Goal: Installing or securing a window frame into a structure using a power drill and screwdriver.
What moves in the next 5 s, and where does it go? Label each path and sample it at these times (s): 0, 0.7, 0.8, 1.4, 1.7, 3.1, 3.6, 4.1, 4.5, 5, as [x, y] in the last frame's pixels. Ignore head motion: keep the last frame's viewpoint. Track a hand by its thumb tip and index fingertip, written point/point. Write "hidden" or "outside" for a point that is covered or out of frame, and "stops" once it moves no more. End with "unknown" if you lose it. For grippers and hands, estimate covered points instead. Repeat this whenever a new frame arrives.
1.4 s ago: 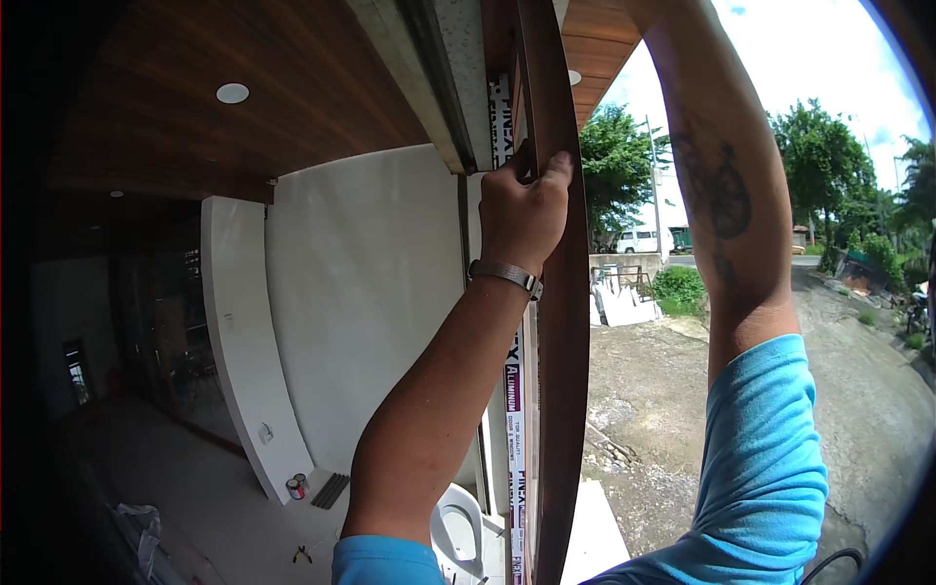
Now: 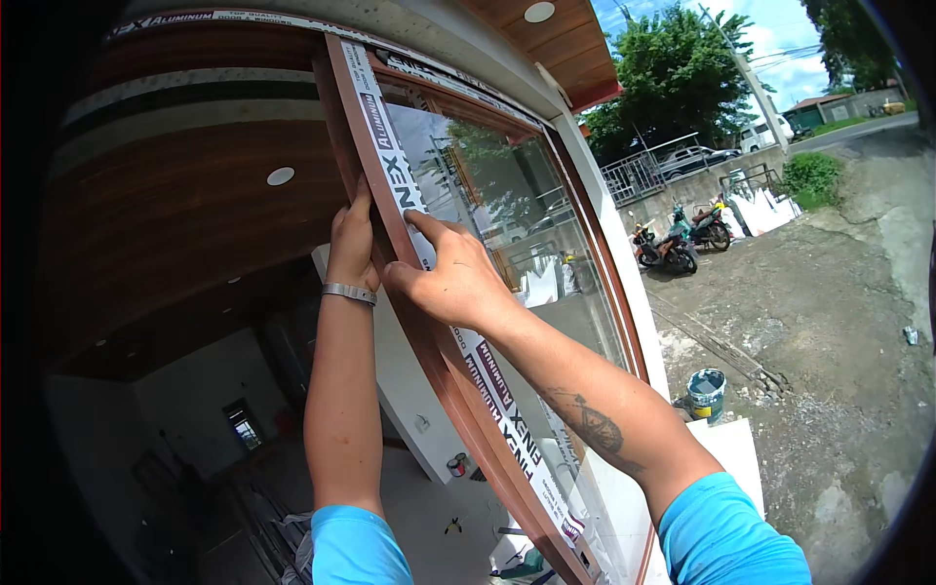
green corded power drill: hidden hidden [451, 515] [529, 560] [495, 565] [207, 103] [298, 37] [312, 14] [294, 34] [308, 29]
brown aluminum sliding door panel: [439, 322] [527, 421] [487, 479] [384, 402] stops
left hand: [366, 175]/[394, 183] [526, 455]/[527, 430] [541, 531]/[548, 511] [543, 565]/[537, 556] [507, 566]/[510, 555] [395, 149]/[412, 146] [399, 118]/[416, 136] [388, 119]/[412, 135] [394, 119]/[415, 139] [404, 115]/[409, 136]
right hand: [400, 269]/[426, 216] [473, 563]/[474, 550] [496, 578]/[498, 569] outside outside [132, 174]/[160, 116] [162, 145]/[194, 100] [169, 127]/[199, 78] [165, 144]/[194, 94] [165, 146]/[194, 94]

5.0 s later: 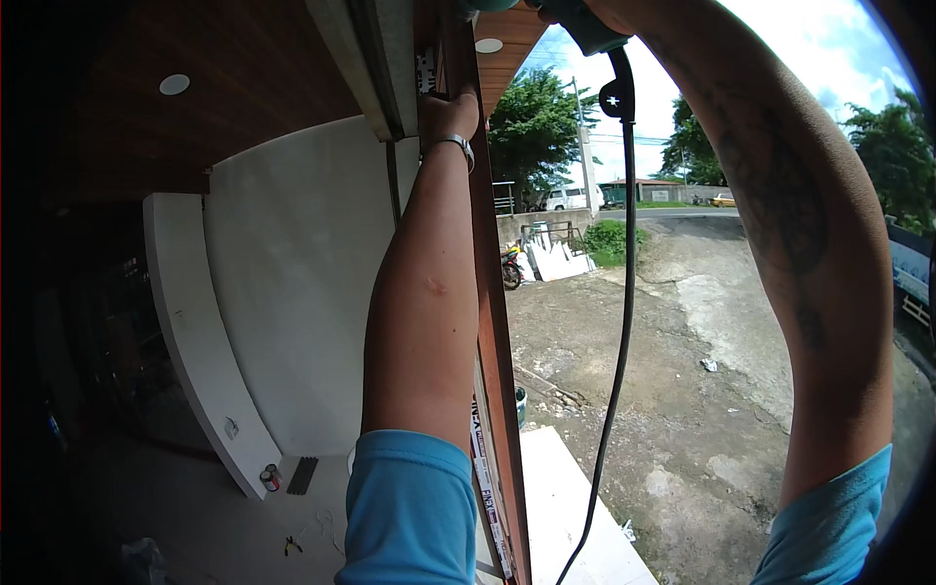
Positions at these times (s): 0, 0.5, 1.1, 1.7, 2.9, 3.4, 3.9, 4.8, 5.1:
green corded power drill: [556, 12] [601, 19] hidden hidden hidden [622, 57] hidden hidden hidden
left hand: [472, 87]/[436, 101] [461, 85]/[434, 102] [460, 86]/[430, 102] [457, 88]/[417, 104] [460, 89]/[426, 105] [459, 89]/[440, 103] [463, 91]/[436, 108] [460, 90]/[428, 104] [451, 94]/[425, 108]
right hand: outside outside outside [516, 21]/outside [539, 130]/[505, 57] [570, 22]/[563, 9] [440, 52]/[419, 12] [563, 57]/[550, 24] [629, 68]/[622, 39]

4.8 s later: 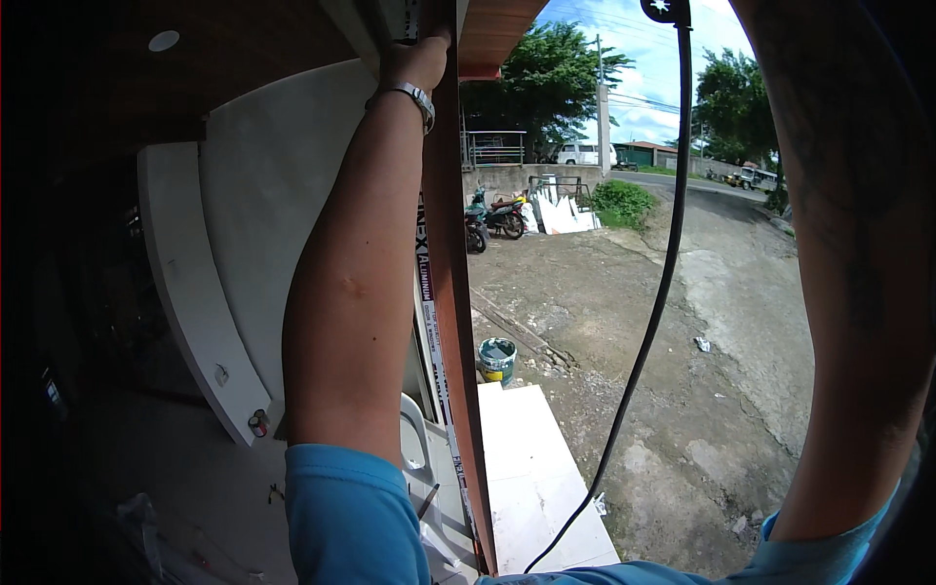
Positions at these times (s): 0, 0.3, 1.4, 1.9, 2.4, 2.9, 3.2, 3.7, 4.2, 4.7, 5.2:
green corded power drill: hidden hidden hidden [478, 423] [364, 543] [348, 511] [363, 518] [383, 512] stops
small metal screw: hidden hidden hidden hidden hidden hidden hidden hidden [371, 475] [388, 533] outside
left hand: [450, 28]/[417, 44] [441, 33]/[415, 49] [449, 31]/[418, 53] [375, 405]/[425, 363] [353, 522]/[354, 531] [387, 501]/[382, 501] [401, 507]/[395, 509] [387, 476]/[389, 477] [375, 480]/[370, 480] outside outside
right hand: outside [661, 8]/outside outside [473, 472]/[472, 434] [428, 570]/[433, 564] [426, 511]/[432, 510] [421, 492]/[427, 490] [415, 538]/[420, 536] outside [447, 583]/outside outside

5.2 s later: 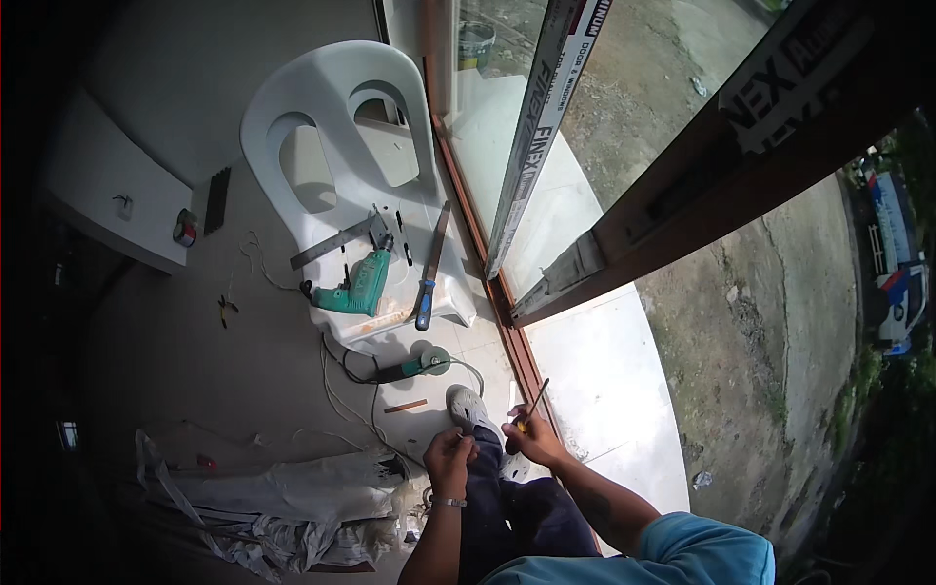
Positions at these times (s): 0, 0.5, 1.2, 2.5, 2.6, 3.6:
yellow and black screwdriver: [529, 411] [546, 494] [906, 291] hidden hidden hidden
small metal screw: [464, 433] [514, 437] hidden hidden hidden hidden
left hand: [468, 439]/[463, 433] [513, 427]/[507, 413] unknown
right hand: [505, 427]/[513, 417] [546, 533]/[546, 501] [904, 376]/[865, 358] unknown

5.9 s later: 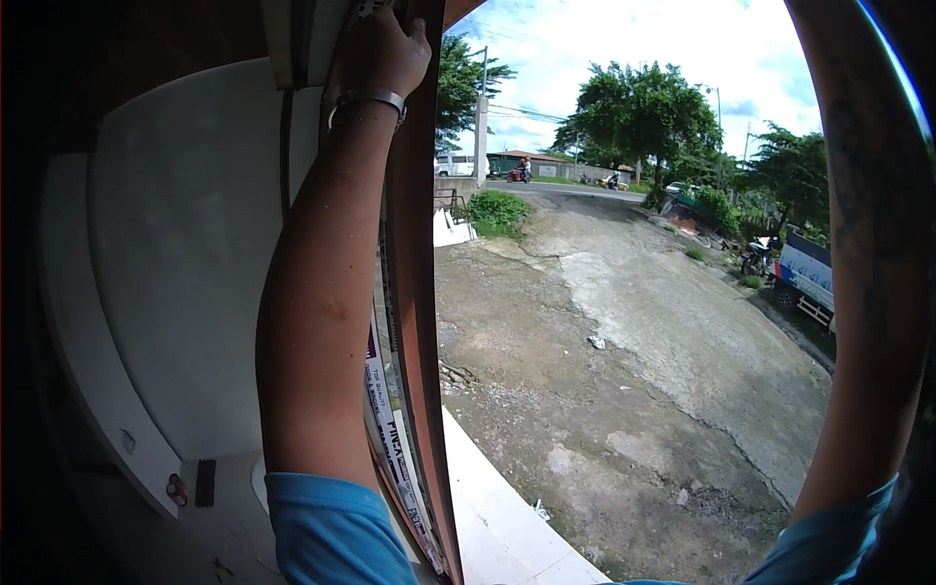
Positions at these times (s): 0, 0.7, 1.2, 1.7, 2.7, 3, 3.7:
brown aluminum sliding door panel: [414, 292] [361, 290] [356, 283] [345, 281] [331, 271] [332, 274] [343, 266]
left hand: [417, 18]/[385, 13] [386, 108]/[362, 86] [391, 108]/[365, 92] [393, 106]/[368, 91] [395, 104]/[370, 90] [395, 107]/[370, 92] [404, 101]/[380, 84]

